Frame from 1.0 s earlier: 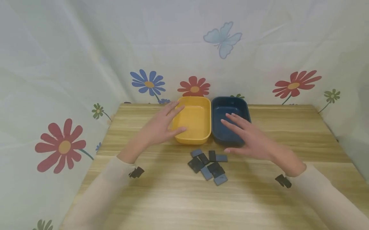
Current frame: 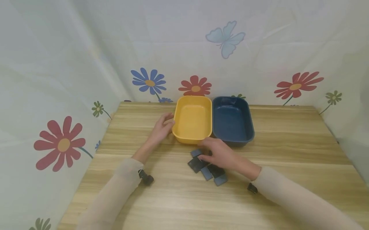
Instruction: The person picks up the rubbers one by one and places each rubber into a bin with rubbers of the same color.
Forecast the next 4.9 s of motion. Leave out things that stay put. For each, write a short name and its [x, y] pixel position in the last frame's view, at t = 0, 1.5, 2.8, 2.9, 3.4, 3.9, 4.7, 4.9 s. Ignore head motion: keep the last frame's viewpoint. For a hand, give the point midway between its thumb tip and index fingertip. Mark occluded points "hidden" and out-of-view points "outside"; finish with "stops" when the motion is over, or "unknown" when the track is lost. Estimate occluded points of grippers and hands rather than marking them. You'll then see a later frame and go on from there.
blue-gray rubber: [196, 153] [190, 156] [191, 158] [191, 157] [191, 157] [193, 158] [199, 121] [196, 117]
right hand: [194, 152] [189, 156] [188, 157] [188, 157] [188, 157] [189, 158] [195, 123] [193, 118]

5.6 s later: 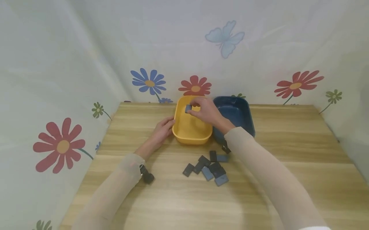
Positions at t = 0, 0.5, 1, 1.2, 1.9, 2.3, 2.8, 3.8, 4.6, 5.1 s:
blue-gray rubber: [189, 109] [188, 112] [188, 113] [186, 113] [187, 119] stops
right hand: [185, 109] [185, 112] [183, 112] [182, 113] [183, 118] [183, 118] [183, 118] [205, 125] [222, 148] [222, 158]

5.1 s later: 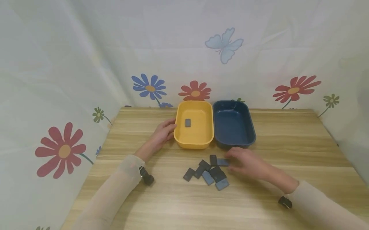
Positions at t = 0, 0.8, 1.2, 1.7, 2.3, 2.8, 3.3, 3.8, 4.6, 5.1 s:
blue-gray rubber: [223, 162] [223, 162] [228, 165] [231, 165] [230, 165] [231, 159] [216, 140] [204, 122] [196, 120] [196, 122]
right hand: [222, 161] [222, 162] [226, 161] [227, 164] [226, 163] [227, 158] [213, 140] [202, 122] [193, 119] [193, 122]

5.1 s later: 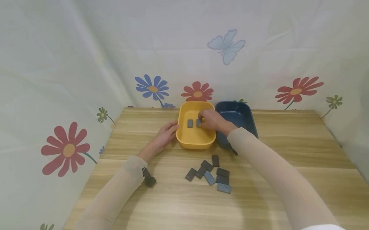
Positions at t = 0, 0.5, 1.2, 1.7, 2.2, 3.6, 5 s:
right hand: [195, 122] [195, 124] [196, 124] [195, 124] [192, 121] [206, 173] [205, 179]

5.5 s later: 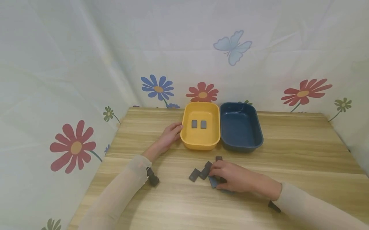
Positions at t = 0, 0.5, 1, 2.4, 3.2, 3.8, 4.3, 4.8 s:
blue-gray rubber: [213, 182] [213, 183] [213, 182] [196, 132] [193, 133] stops
right hand: [209, 180] [209, 180] [209, 180] [193, 131] [189, 132] stops

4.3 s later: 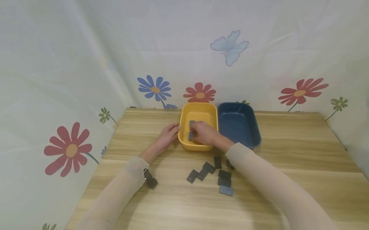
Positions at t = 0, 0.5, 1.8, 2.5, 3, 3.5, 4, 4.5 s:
right hand: [187, 136] [188, 136] [188, 136] [188, 135] [188, 135] [187, 134] [195, 136] [206, 163]

